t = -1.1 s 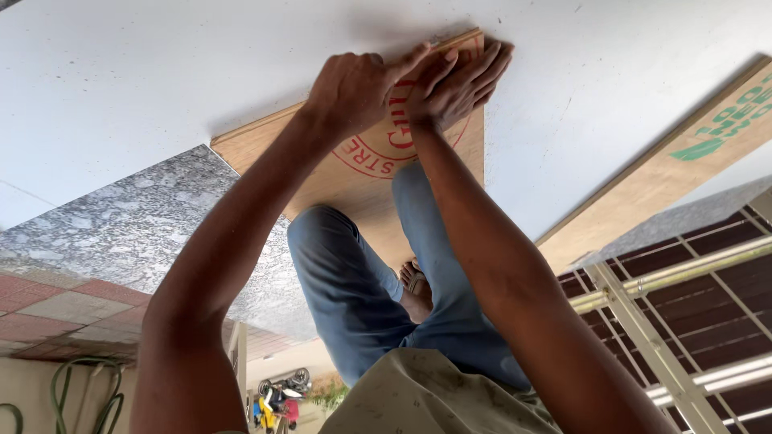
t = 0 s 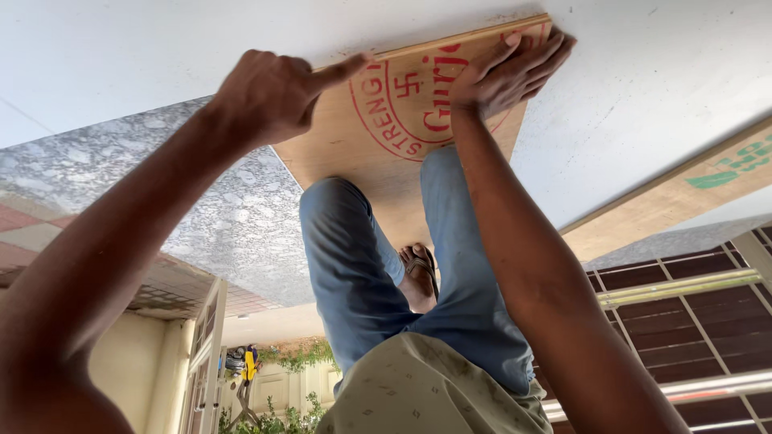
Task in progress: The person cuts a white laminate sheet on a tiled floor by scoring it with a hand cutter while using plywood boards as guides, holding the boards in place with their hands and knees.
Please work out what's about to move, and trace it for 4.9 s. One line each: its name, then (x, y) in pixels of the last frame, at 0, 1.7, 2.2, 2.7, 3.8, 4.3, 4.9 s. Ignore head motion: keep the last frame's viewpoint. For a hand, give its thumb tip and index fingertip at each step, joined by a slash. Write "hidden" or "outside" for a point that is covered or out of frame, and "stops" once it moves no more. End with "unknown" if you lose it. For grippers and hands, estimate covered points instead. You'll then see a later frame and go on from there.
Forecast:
red hand cutter: hidden hidden hidden hidden (205, 91) (402, 35) (302, 48)
left hand: (310, 92)/(358, 53) (475, 47)/(509, 15) unknown
right hand: (516, 41)/(566, 33) (522, 32)/(582, 24) (515, 26)/(577, 26) (514, 39)/(571, 32) (553, 10)/(598, 7) (406, 60)/(399, 63) (330, 31)/(272, 47)

